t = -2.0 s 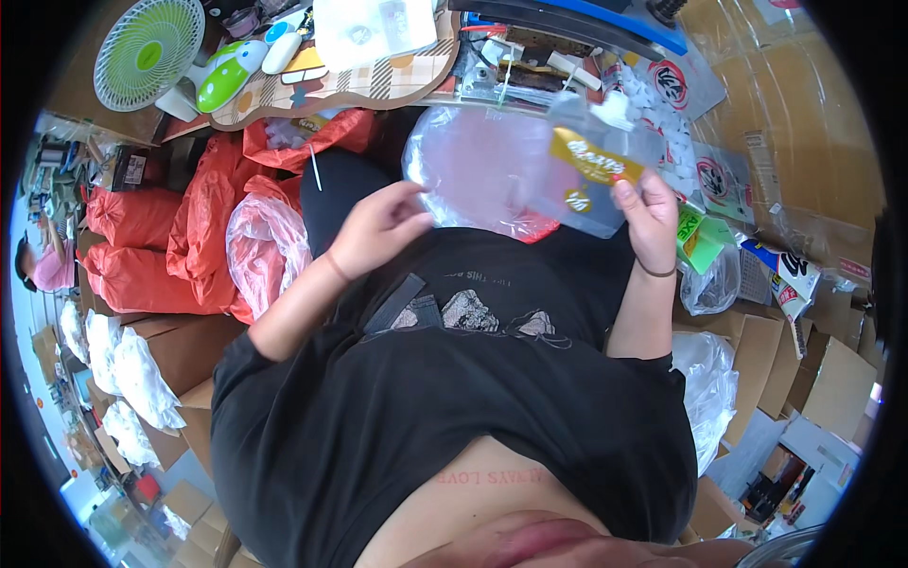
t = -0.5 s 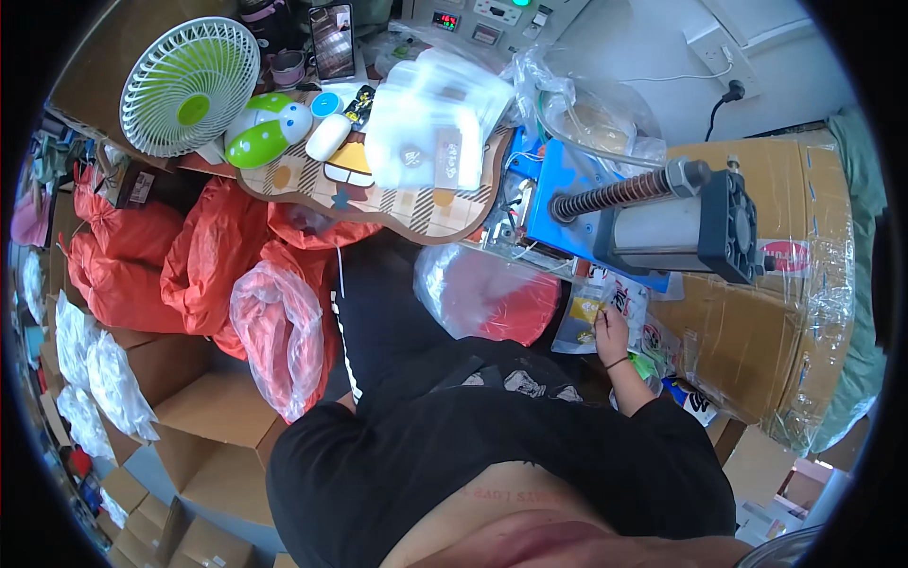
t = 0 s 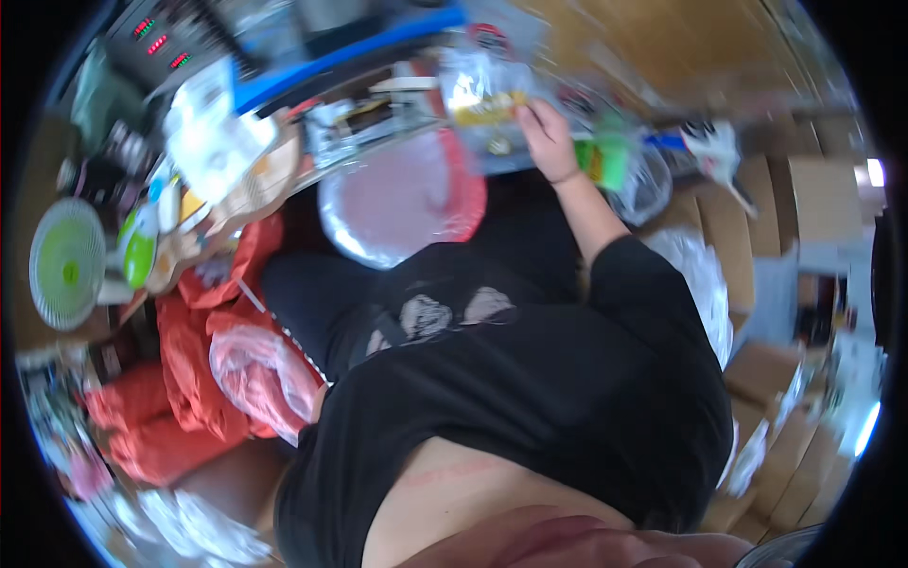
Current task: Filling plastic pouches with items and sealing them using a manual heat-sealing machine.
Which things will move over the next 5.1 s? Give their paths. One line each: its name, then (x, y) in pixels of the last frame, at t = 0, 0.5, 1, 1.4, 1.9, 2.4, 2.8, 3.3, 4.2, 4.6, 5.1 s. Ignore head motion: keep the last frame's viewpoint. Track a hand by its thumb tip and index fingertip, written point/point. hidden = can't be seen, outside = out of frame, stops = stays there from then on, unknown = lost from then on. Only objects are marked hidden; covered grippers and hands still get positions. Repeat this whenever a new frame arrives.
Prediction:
clear spouted pouch with gold label: (488, 114) (616, 241) (616, 208) (614, 218) (616, 231) (614, 178) hidden hidden hidden hidden hidden
clear plastic bag: (641, 185) (641, 185) (641, 185) (641, 185) (635, 180) (641, 194) (637, 195) (605, 208) (619, 201) (613, 182) (613, 182)
left hand: (337, 375)/(342, 378) (287, 355)/(286, 359) (404, 255)/(402, 242) (543, 244)/(557, 235) (573, 210)/(574, 206) (579, 254)/(600, 259) (577, 260)/(600, 266) (548, 253)/(563, 246) (574, 292)/(647, 235) (555, 359)/(641, 290) (263, 131)/(239, 104)
right hand: (516, 112)/(510, 111) (631, 219)/(624, 218) (614, 195)/(614, 198) (612, 197)/(611, 205) (631, 216)/(619, 217) (628, 151)/(634, 148) (640, 145)/(644, 139) (589, 150)/(596, 145) (645, 154)/(649, 148) (633, 205)/(632, 198) (553, 237)/(548, 231)

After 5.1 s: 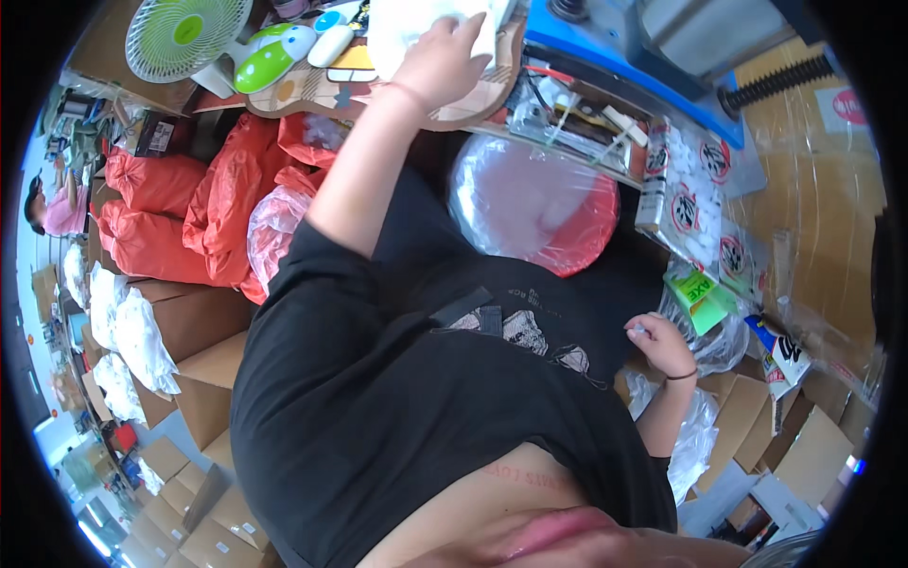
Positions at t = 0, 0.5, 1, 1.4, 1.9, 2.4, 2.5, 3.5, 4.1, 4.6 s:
clear pouch with gold label: (433, 40) (431, 42) (471, 116) (563, 179) (583, 228) (576, 180) (579, 179) hidden (534, 214) (534, 214)
white plastic spout: (638, 331) (600, 295) (594, 238) (647, 162) (619, 168) hidden hidden hidden hidden hidden
left hand: (490, 57)/(485, 14) (478, 60)/(464, 15) (455, 133)/(469, 102) (545, 186)/(541, 186) (588, 242)/(596, 238) (581, 168)/(583, 161) (566, 154)/(562, 142) outside outside outside
right hand: (631, 335)/(630, 328) (599, 298)/(596, 295) (603, 236)/(602, 233) (665, 168)/(651, 157) (697, 189)/(703, 170) (674, 203)/(681, 174) (674, 204)/(678, 178) (682, 210)/(682, 205) stops

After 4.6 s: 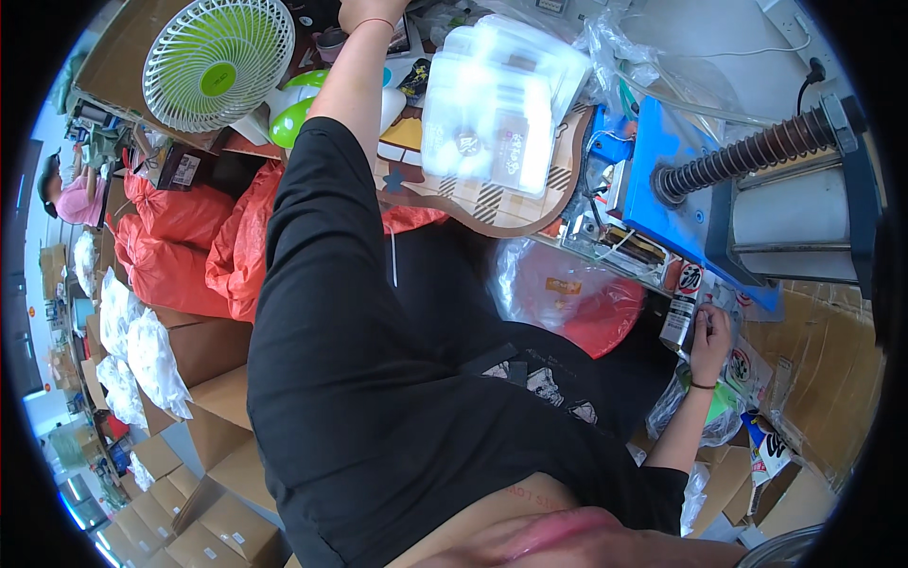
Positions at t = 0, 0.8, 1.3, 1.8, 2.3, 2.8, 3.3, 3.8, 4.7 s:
clear pouch with gold label: (490, 131) (490, 131) (490, 131) (496, 160) (549, 221) (625, 363) (616, 284) (612, 283) hidden
clear pouch with gold label: hidden hidden hidden hidden (503, 152) (503, 152) (503, 152) (504, 203) (629, 323)
white plastic spout: hidden hidden hidden (710, 311) (707, 319) (678, 332) hidden hidden hidden
white plastic spout: hidden hidden hidden hidden hidden hidden hidden (720, 321) (652, 264)
left hand: outside outside (399, 7)/outside (511, 233)/(518, 186) (535, 256)/(536, 244) (618, 378)/(623, 372) (616, 296)/(618, 289) (511, 224)/(512, 197) (621, 317)/(628, 307)
right hand: (703, 314)/(703, 310) (704, 314)/(704, 310) (704, 314)/(705, 309) (705, 313)/(711, 304) (715, 326)/(715, 317) (686, 331)/(682, 312) (699, 307)/(707, 293) (717, 319)/(719, 307) (699, 305)/(708, 285)

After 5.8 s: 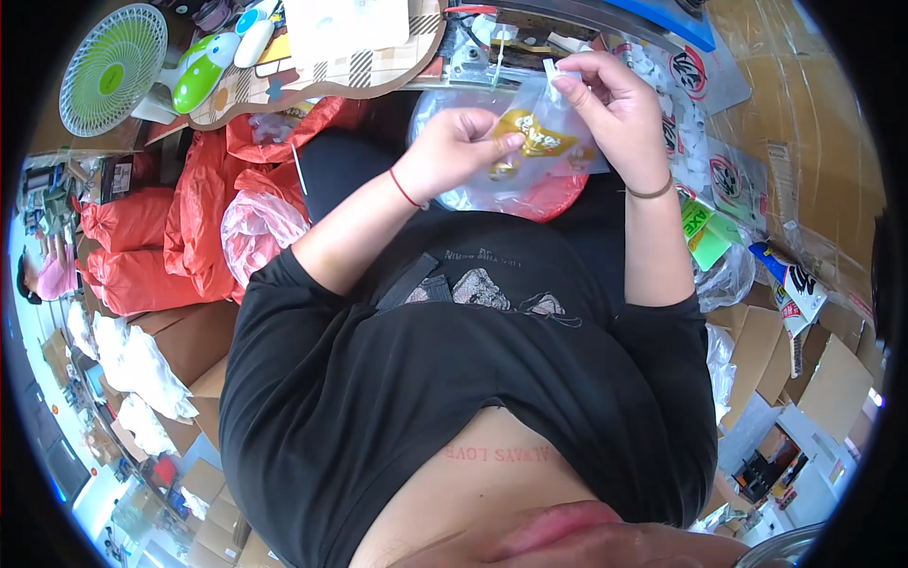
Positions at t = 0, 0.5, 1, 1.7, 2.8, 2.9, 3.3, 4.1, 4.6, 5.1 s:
clear pouch with gold label: (536, 142) (533, 106) (530, 111) hidden hidden hidden hidden hidden hidden hidden
clear pouch with gold label: (348, 21) (348, 21) (383, 67) (549, 184) (526, 117) (526, 117) hidden hidden hidden hidden
clear pouch with gold label: hidden hidden hidden (346, 20) (436, 74) (490, 84) (539, 153) (524, 107) (523, 107) (520, 138)
white plastic spout: (565, 78) (539, 38) hidden hidden hidden hidden hidden hidden hidden hidden
white plastic spout: hidden hidden (669, 110) (584, 115) hidden hidden hidden hidden hidden hidden
white plastic spout: hidden hidden hidden hidden (640, 114) (588, 122) (579, 101) hidden hidden (545, 61)
left hand: (516, 145)/(518, 146) (532, 113)/(538, 105) (400, 90)/(398, 62) (548, 170)/(554, 169) (414, 91)/(416, 91) (439, 103)/(438, 106) (518, 152)/(521, 151) (522, 106)/(528, 97) (522, 106)/(530, 99) (505, 160)/(516, 140)
right hand: (580, 74)/(573, 70) (648, 114)/(649, 97) (663, 113)/(670, 101) (587, 115)/(571, 105) (642, 111)/(639, 105) (610, 113)/(607, 105) (580, 92)/(574, 81) (643, 113)/(641, 114) stops

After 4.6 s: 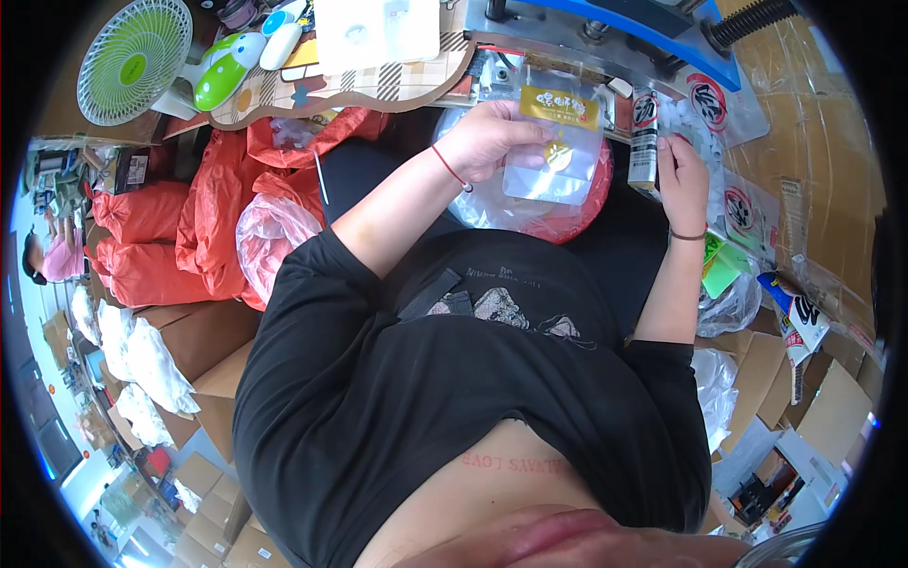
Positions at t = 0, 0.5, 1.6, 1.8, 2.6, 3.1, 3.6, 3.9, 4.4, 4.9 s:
clear pouch with gold label: (553, 135) (551, 168) (397, 186) (395, 189) (383, 198) (383, 202) (382, 201) (392, 189) (494, 205) hidden
bunch of clear spouted pouches: hidden hidden (522, 188) (522, 188) (517, 200) (516, 204) (513, 204) (546, 183) (528, 217) (416, 203)
white plastic spout: hidden (575, 89) (395, 128) (392, 130) (388, 141) (390, 143) (390, 141) (391, 129) (475, 145) hidden
left hand: (549, 131)/(556, 124) (531, 186)/(542, 166) (374, 194)/(404, 177) (368, 198)/(401, 180) (354, 205)/(391, 194) (353, 207)/(392, 196) (352, 206)/(394, 195) (363, 199)/(396, 181) (455, 206)/(475, 173) (366, 238)/(404, 183)
right hand: (663, 141)/(661, 145) (665, 143)/(666, 141) (551, 191)/(559, 185) (538, 194)/(540, 190) (523, 190)/(533, 176) (524, 183)/(532, 173) (522, 180)/(527, 177) (563, 185)/(557, 175) (575, 230)/(576, 204) (455, 198)/(452, 178)

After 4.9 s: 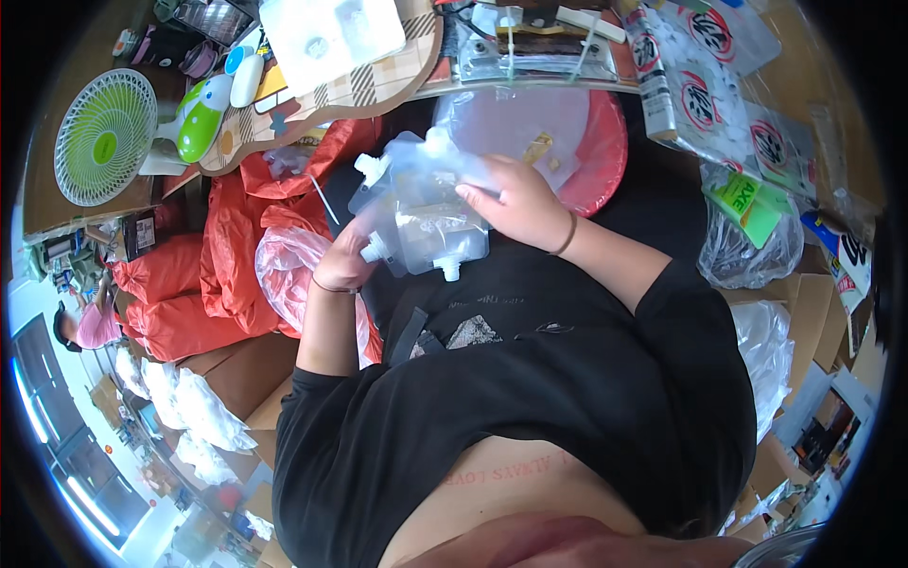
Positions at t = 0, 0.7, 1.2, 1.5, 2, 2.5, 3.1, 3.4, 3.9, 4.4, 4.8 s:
bunch of clear spouted pouches: (423, 206) (323, 220) (366, 210) (530, 184) (691, 295) (751, 231) hidden hidden hidden hidden hidden
clear spouted pouch with gold label: (542, 153) (545, 158) (512, 169) (562, 135) hidden hidden hidden hidden hidden hidden hidden
clear pouch with gold label: (338, 37) (338, 37) (338, 37) (338, 37) (338, 37) (338, 37) (338, 37) (338, 37) (338, 37) (378, 84) (520, 98)
white plastic spout: hidden hidden hidden hidden hidden hidden hidden hidden hidden (736, 142) (619, 84)
left hand: (374, 256)/(404, 188) (304, 216)/(324, 216) (345, 216)/(361, 188) (503, 180)/(515, 156) (584, 240)/(594, 211) (498, 213)/(497, 199) (525, 224)/(534, 185) (626, 488)/(723, 472) (511, 374)/(609, 315) (399, 102)/(385, 62) (495, 123)/(495, 123)
right hand: (462, 192)/(454, 171) (547, 172)/(549, 156) (535, 168)/(523, 155) (590, 202)/(574, 171) (717, 314)/(723, 273) (753, 238)/(752, 228) (764, 206)/(773, 211) (695, 278)/(691, 268) (699, 122)/(702, 104) (736, 155)/(732, 133) (617, 92)/(606, 71)

